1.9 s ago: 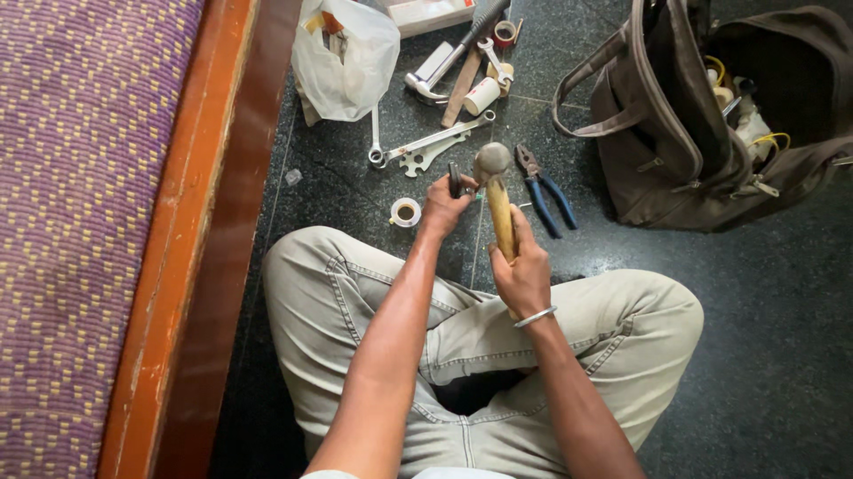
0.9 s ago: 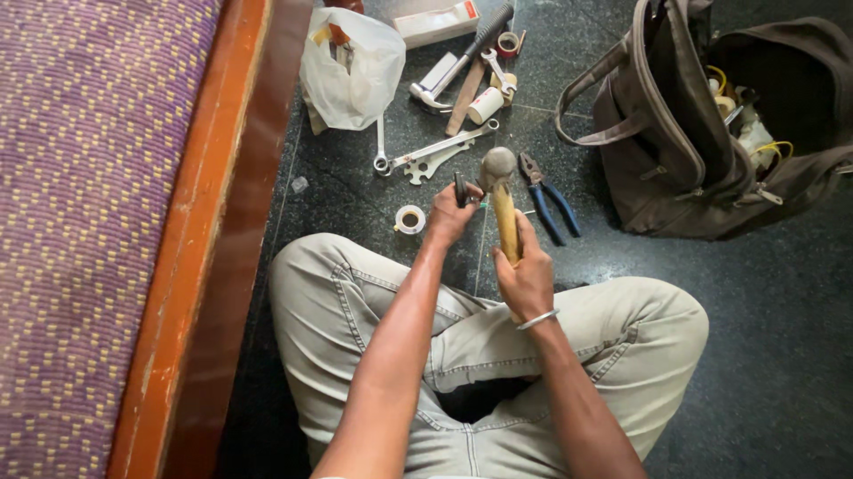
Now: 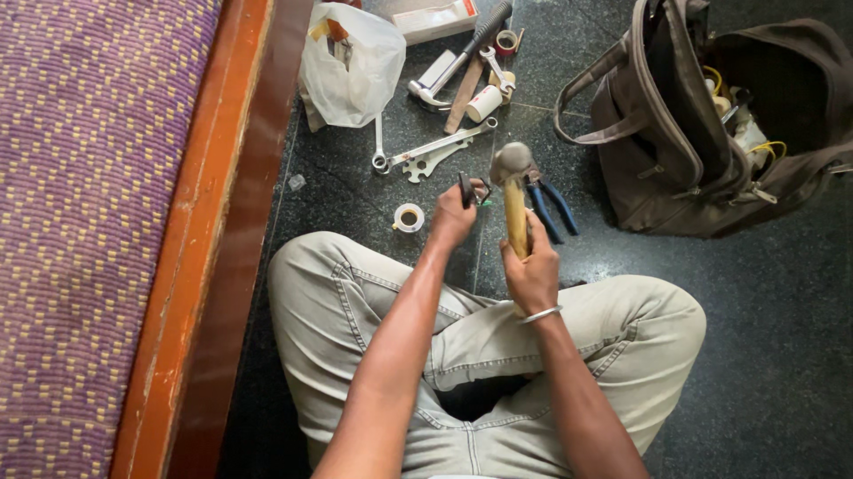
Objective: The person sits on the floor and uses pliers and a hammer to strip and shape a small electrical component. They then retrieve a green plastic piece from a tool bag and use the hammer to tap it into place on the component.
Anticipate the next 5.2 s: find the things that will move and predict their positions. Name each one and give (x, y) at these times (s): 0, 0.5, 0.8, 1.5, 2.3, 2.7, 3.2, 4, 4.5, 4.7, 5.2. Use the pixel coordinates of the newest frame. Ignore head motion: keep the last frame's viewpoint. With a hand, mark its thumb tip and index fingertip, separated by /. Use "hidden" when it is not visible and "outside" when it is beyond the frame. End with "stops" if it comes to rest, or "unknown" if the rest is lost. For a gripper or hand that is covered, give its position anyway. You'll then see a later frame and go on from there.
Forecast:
small sledgehammer with wooden handle: (514, 197) (522, 208) (510, 204) (495, 189) (496, 173) (496, 173) (496, 173) (492, 192) (521, 168) (511, 185) (501, 186)
small black metal component: (469, 190) (461, 188) (456, 185) (458, 187) (458, 194) (459, 193) (457, 193) (456, 193) (453, 186) stops
left hand: (474, 200)/(480, 186) (480, 199)/(474, 194) (471, 197)/(468, 189) (470, 196)/(468, 184) (467, 203)/(469, 187) (465, 204)/(465, 188) (463, 200)/(463, 188) (460, 203)/(462, 190) (456, 196)/(458, 185) stops
right hand: (503, 241)/(524, 207) (505, 236)/(515, 221) (497, 223)/(500, 218) (485, 205)/(483, 204) (467, 185)/(481, 189) (471, 181)/(482, 188) (477, 177)/(485, 182) (480, 222)/(484, 226) (506, 226)/(525, 199) (506, 243)/(522, 210) (498, 244)/(514, 213)

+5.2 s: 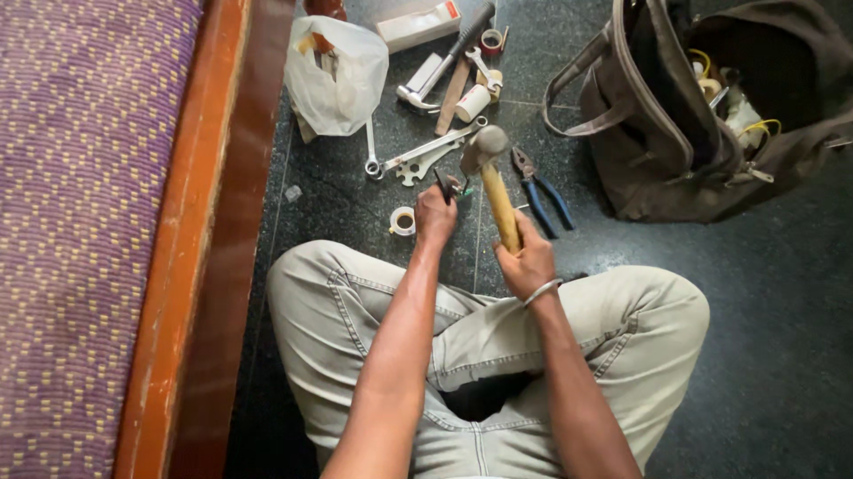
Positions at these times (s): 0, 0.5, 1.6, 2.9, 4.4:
thin metal pin: (522, 206) (522, 206) hidden hidden (477, 194)
right hand: (495, 240)/(509, 209) (495, 241)/(507, 210) (510, 224)/(516, 195) (524, 212)/(523, 215) (481, 195)/(486, 185)

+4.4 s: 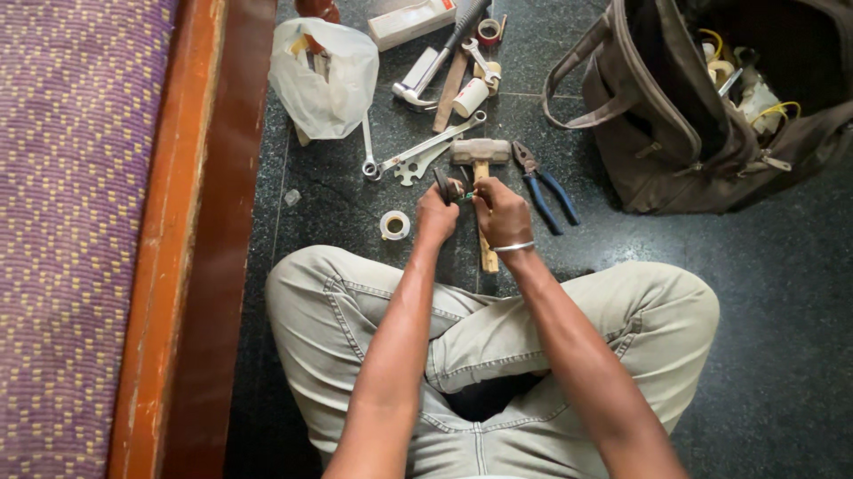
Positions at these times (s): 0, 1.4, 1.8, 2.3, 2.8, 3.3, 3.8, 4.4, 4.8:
left hand: (451, 203)/(456, 186) (454, 206)/(453, 194) (452, 205)/(452, 194) (464, 198)/(454, 194) (465, 190)/(441, 164) (461, 190)/(459, 181) (467, 193)/(458, 189) stops
right hand: (475, 195)/(479, 185) (463, 188)/(458, 174) (468, 185)/(462, 164) (462, 190)/(461, 171) (462, 189)/(465, 166) (464, 185)/(460, 167) (494, 202)/(517, 187) (477, 218)/(491, 208) (478, 206)/(482, 209)

